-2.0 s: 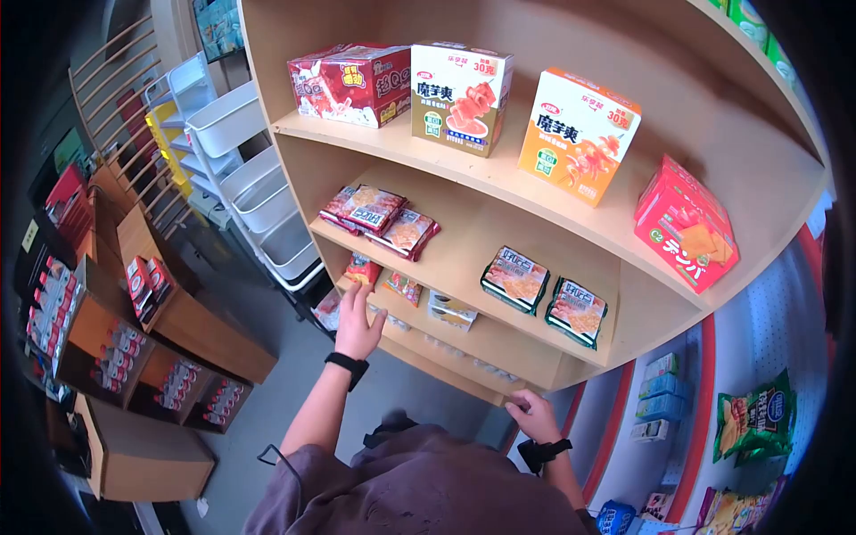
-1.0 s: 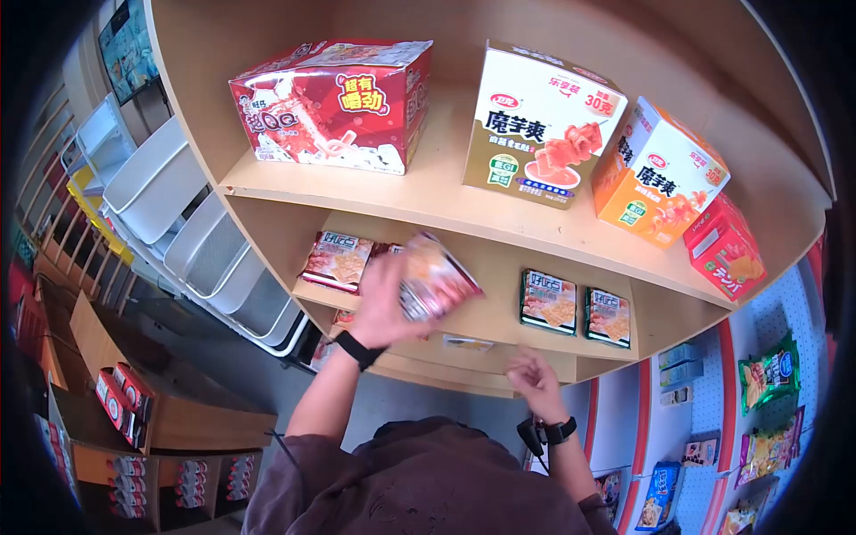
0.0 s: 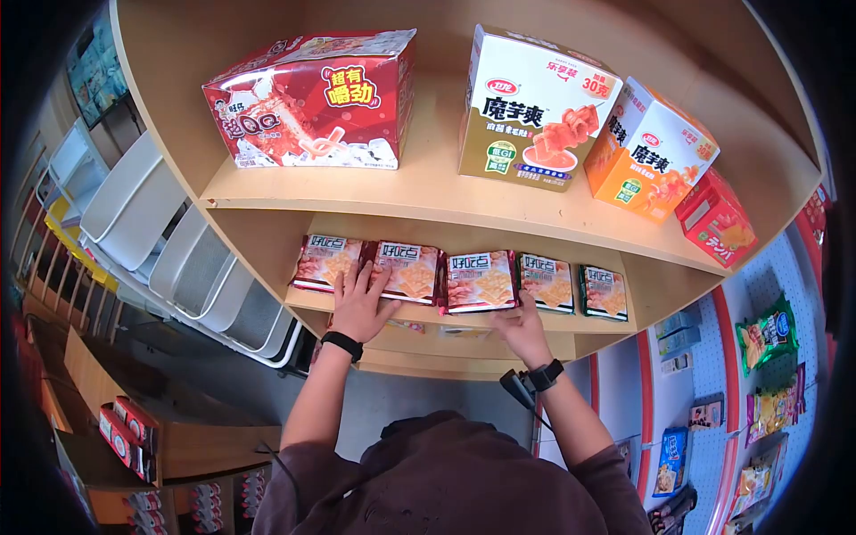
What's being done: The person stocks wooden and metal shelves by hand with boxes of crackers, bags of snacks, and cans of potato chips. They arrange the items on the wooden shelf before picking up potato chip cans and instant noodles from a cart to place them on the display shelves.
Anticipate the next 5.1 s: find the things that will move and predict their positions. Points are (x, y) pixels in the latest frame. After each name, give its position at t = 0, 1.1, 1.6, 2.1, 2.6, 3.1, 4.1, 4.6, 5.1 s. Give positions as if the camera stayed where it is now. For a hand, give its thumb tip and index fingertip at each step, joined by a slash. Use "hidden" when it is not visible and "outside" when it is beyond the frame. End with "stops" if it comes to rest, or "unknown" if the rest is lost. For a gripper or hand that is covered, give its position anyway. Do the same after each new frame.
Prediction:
left hand: (397, 303)/(386, 268) (370, 301)/(351, 263) (367, 303)/(351, 267) (406, 309)/(397, 265) (414, 314)/(406, 271) (410, 314)/(404, 272) (532, 379)/(536, 377) (522, 387)/(527, 385) (502, 389)/(508, 386)
right hand: (492, 313)/(509, 292) (530, 295)/(539, 277) (578, 285)/(586, 269) (547, 298)/(556, 274) (491, 306)/(497, 274) (477, 315)/(484, 283) (557, 440)/(558, 432) (563, 465)/(566, 460) (546, 463)/(549, 458)

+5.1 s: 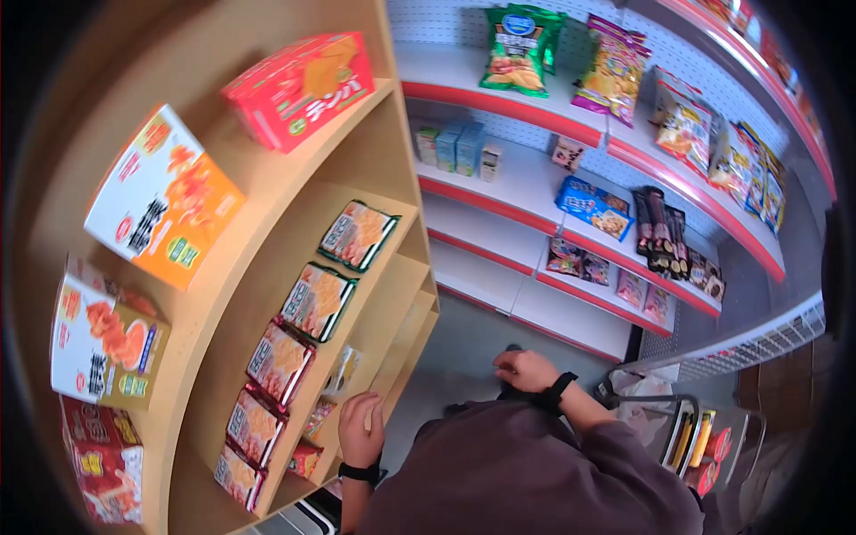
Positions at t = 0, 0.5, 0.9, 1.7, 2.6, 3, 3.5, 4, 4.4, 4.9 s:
small pink and blue box: (567, 154) (567, 154) (567, 154) hidden hidden (535, 171) stops
left hand: (379, 406)/(379, 400) (407, 381)/(409, 376) (420, 375)/(422, 369) (485, 345)/(485, 338) (477, 356)/(475, 349) (471, 359)/(468, 353) (456, 367)/(453, 361) (459, 344)/(456, 338) (486, 320)/(486, 315) (472, 345)/(472, 341)
right hand: (499, 373)/(497, 364) (522, 366)/(522, 357) (555, 304)/(556, 290) (585, 173)/(591, 164) (566, 161)/(569, 151) (546, 172)/(546, 155) (544, 167)/(543, 152) (562, 231)/(569, 206) (598, 329)/(608, 311) (584, 437)/(589, 439)

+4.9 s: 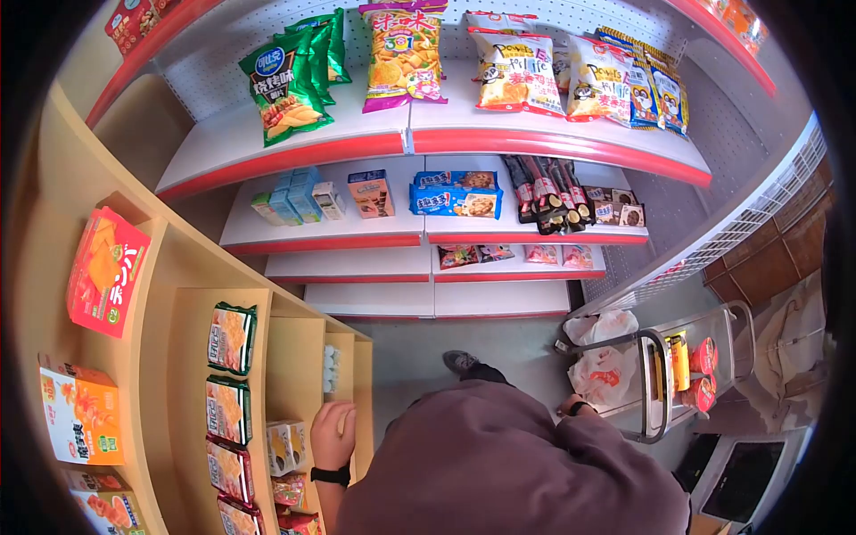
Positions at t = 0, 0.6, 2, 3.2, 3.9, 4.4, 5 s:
left hand: (353, 412)/(352, 408) (365, 438)/(364, 431) (486, 337)/(489, 333) (627, 352)/(626, 347) (605, 394)/(601, 389) (628, 379)/(628, 375) (635, 370)/(635, 366)
right hand: (551, 411)/(557, 409) (510, 387)/(513, 385) (585, 415)/(583, 419) (687, 368)/(700, 362) (695, 362)/(709, 359) (701, 356)/(709, 356) (648, 390)/(661, 378)

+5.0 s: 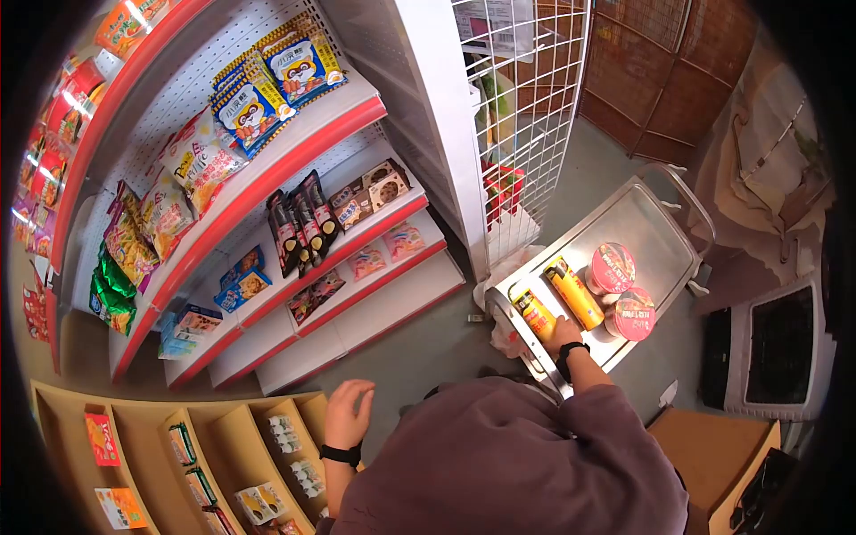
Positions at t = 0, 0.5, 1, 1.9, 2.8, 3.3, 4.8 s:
yellow potato chip can: (540, 320) (534, 295) (474, 347) (349, 358) (357, 347) (337, 387) (290, 413)
yellow potato chip can: (574, 294) (574, 294) (574, 294) (570, 294) (516, 273) (375, 274) (291, 359)
left hand: (370, 392)/(370, 387) (376, 386)/(377, 380) (457, 374)/(438, 320) (381, 395)/(352, 364) (386, 383)/(362, 355) (358, 426)/(327, 404) (270, 418)/(272, 403)
right hand: (540, 349)/(559, 324) (542, 326)/(552, 291) (516, 351)/(497, 321) (573, 334)/(594, 313) (559, 310)/(561, 273) (434, 290)/(408, 274) (327, 341)/(320, 346)

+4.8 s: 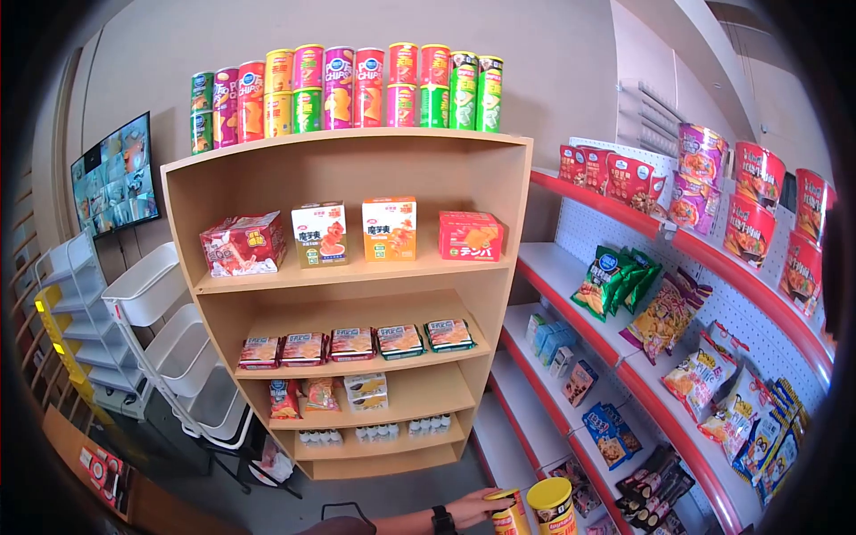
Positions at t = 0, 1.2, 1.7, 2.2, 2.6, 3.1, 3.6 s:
yellow potato chip can: (508, 516) (521, 510) (525, 512) outside outside outside outside
yellow potato chip can: (554, 511) (547, 533) outside hidden hidden hidden hidden
left hand: (508, 499)/(516, 493) (518, 531)/(540, 506) outside/(541, 518) outside outside outside outside
right hand: outside/(560, 534) outside/(534, 525) outside/(556, 527) unknown

